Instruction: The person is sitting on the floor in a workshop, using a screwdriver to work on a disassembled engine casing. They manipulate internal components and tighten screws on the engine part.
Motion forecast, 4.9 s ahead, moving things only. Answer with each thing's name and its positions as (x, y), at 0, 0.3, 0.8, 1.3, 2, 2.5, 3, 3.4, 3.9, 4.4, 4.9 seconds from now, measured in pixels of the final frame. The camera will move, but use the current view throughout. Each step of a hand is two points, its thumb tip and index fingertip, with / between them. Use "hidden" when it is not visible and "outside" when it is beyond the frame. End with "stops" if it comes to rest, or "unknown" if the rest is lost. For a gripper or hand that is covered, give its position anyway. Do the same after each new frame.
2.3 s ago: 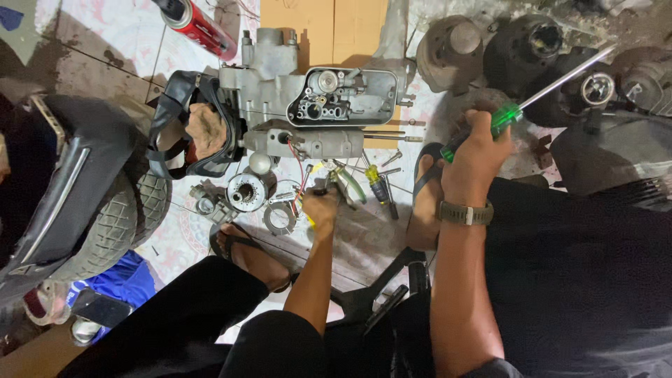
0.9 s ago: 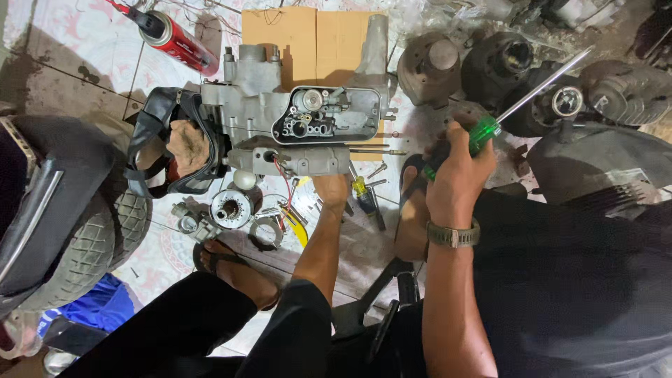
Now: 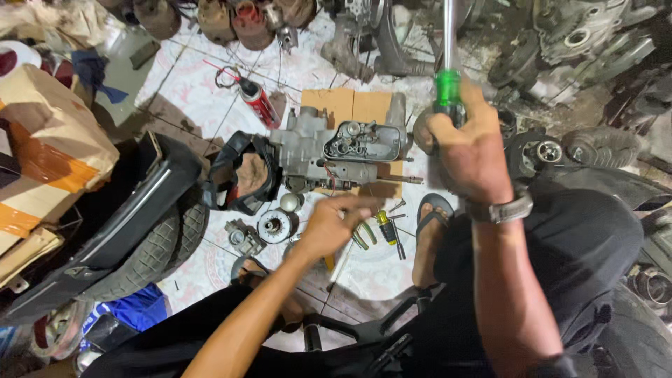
green-handled screwdriver: (448, 80) (411, 65) (430, 115) (423, 114) (352, 114) (341, 115) (341, 115) (344, 116) (343, 123) stops
left hand: (372, 210)/(380, 198) (331, 174)/(333, 164) (335, 170)/(337, 162) (334, 167)/(336, 158) (334, 149)/(337, 136) (319, 148)/(327, 129) (319, 148)/(329, 133) (320, 149)/(331, 136) (323, 148)/(331, 135) (342, 147)/(335, 135) (341, 137)/(342, 130)
right hand: (434, 104)/(443, 83) (431, 88)/(450, 55) (469, 90)/(490, 56) (457, 90)/(479, 56) (352, 125)/(355, 85) (340, 123)/(341, 90) (340, 123)/(341, 89) (343, 125)/(344, 93) (337, 133)/(348, 102) (324, 125)/(356, 111) (332, 131)/(352, 109)

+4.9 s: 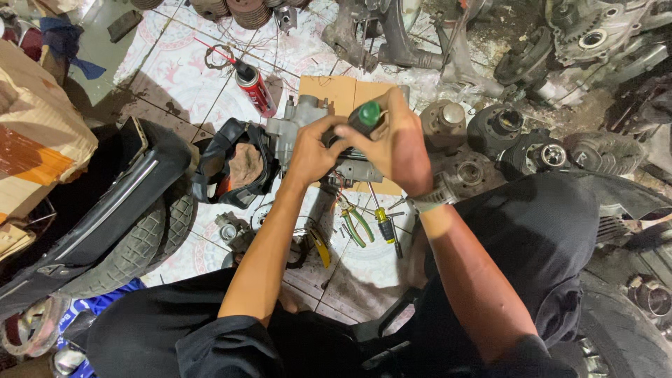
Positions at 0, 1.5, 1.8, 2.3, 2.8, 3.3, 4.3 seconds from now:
left hand: (352, 134)/(353, 127) (344, 128)/(345, 131) (349, 131)/(352, 133) (348, 129)/(350, 132) (344, 132)/(344, 143) (344, 132)/(348, 131) (348, 134)/(351, 133)
right hand: (346, 131)/(370, 107) (342, 132)/(362, 91) (351, 131)/(369, 95) (351, 130)/(369, 98) (348, 135)/(358, 82) (351, 131)/(359, 101) (346, 132)/(362, 96)

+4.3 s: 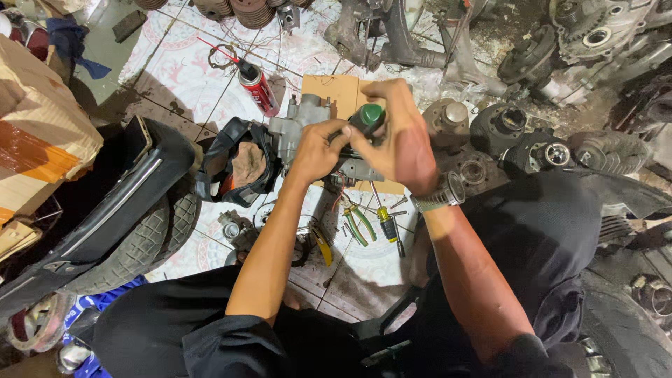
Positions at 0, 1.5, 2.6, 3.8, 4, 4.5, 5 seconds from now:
green-handled screwdriver: (363, 120) (364, 119) (366, 122) (372, 122) (428, 118) (462, 181) (426, 221)
left hand: (350, 133)/(353, 132) (312, 126)/(325, 116) (314, 139)/(325, 131) (310, 139)/(320, 132) (303, 132)/(304, 124) (308, 162)/(318, 144) (376, 280)/(372, 275)
right hand: (347, 131)/(364, 94) (341, 127)/(366, 109) (342, 122)/(377, 115) (357, 106)/(359, 99) (439, 89)/(442, 80) (457, 163)/(454, 152) (425, 196)/(422, 182)

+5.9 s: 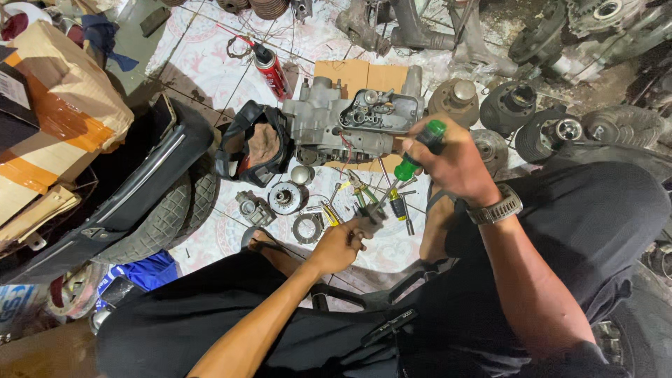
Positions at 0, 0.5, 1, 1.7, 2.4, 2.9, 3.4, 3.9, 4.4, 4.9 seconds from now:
green-handled screwdriver: (407, 166) (404, 176) (404, 191) (450, 152) (444, 155) (431, 165) (425, 163) (427, 153) (452, 111) (460, 105)
grey metal engine casing: (349, 120) (349, 120) (349, 120) (349, 120) (353, 121) (348, 123) (351, 121) (354, 109) (366, 85) (366, 96)
left hand: (366, 238)/(372, 237) (372, 233)/(375, 228) (363, 230)/(363, 230) (289, 122)/(296, 135) (302, 117)/(307, 130) (292, 127)/(306, 141) (291, 123)/(305, 136) (293, 116)/(303, 127) (286, 61)/(303, 89) (320, 45)/(316, 90)
right hand: (408, 142)/(412, 131) (395, 152)/(398, 139) (409, 179)/(421, 162) (435, 152)/(433, 155) (430, 143)/(431, 147) (415, 152)/(413, 159) (409, 149)/(407, 154) (411, 140)/(412, 145) (433, 98)/(432, 108) (447, 95)/(439, 115)

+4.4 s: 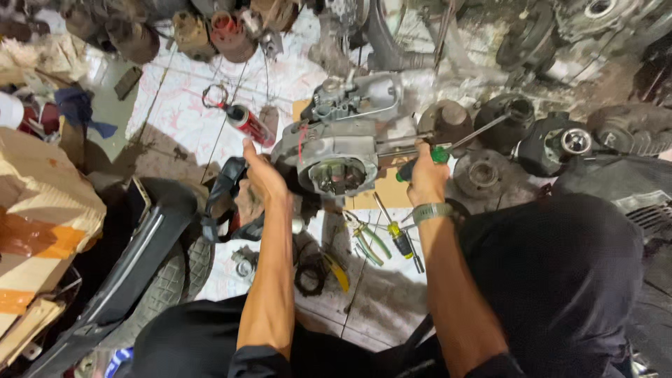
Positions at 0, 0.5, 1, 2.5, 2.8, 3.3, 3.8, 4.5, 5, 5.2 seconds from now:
green-handled screwdriver: (439, 153) (447, 144) (436, 144) (365, 138) (322, 157) (307, 160) (304, 160) (298, 160) (297, 169) (286, 165)
grey metal engine casing: (341, 142) (342, 157) (338, 162) (308, 161) (300, 157) (296, 157) stops
left hand: (248, 139)/(276, 154) (277, 129)/(286, 161) (274, 141)/(273, 176) (250, 145)/(265, 154) (247, 143)/(259, 150) stops
right hand: (416, 143)/(417, 151) (431, 136)/(427, 154) (424, 133)/(421, 155) (361, 160)/(373, 112) (327, 173)/(328, 144) (317, 174)/(314, 154) (312, 171)/(312, 153) (289, 167)/(320, 155) (291, 187)/(318, 175) (291, 181)/(285, 154)

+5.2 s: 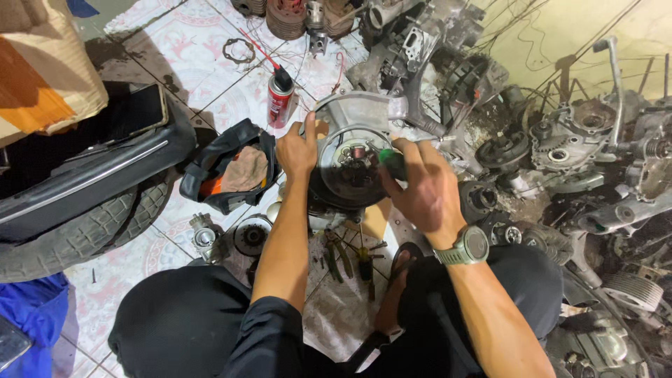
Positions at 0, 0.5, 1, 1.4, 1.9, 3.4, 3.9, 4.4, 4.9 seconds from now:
green-handled screwdriver: (385, 156) (393, 157) (363, 184) (358, 181) (357, 181) (343, 186) stops
right hand: (379, 172)/(393, 147) (390, 166)/(402, 136) (359, 199)/(365, 185) (355, 193)/(365, 180) (353, 193)/(361, 181) (343, 205)/(345, 180) (336, 193)/(349, 176) (331, 195)/(334, 177) (336, 201)/(334, 181)

